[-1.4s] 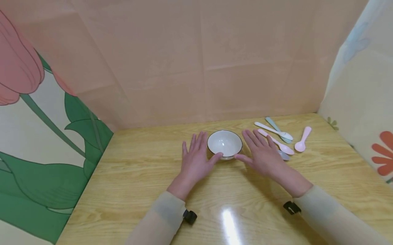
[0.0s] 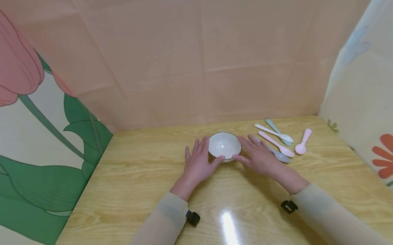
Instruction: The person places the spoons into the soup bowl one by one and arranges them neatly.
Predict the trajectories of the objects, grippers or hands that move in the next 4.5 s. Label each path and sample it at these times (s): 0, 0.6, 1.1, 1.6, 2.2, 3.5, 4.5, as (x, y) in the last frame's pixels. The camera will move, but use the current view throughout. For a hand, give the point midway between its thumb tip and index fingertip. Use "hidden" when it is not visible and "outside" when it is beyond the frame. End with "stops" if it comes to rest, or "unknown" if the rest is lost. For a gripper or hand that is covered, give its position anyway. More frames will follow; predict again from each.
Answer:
white soup bowl with dark rim: (224, 147) (217, 147) (213, 146) stops
blue-gray plastic spoon: (274, 152) (274, 152) (274, 152) (274, 152) (274, 152) (274, 152) (254, 151)
right hand: (243, 147) (235, 147) (231, 146) (238, 146) (258, 144) (273, 139) (270, 143)

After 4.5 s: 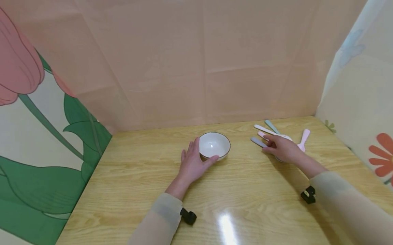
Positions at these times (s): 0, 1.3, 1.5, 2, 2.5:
blue-gray plastic spoon: (263, 146) (266, 147) (264, 145) (254, 139) (243, 132)
right hand: (269, 143) (267, 139) (265, 136) (255, 128) (246, 120)

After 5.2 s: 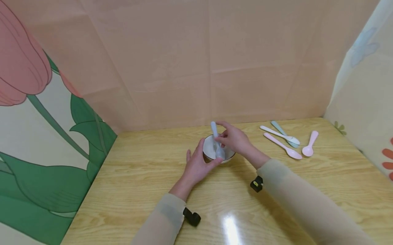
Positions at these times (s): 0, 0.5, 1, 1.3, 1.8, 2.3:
right hand: (223, 130) (222, 132) (224, 131) (227, 130) (241, 129) (255, 129)

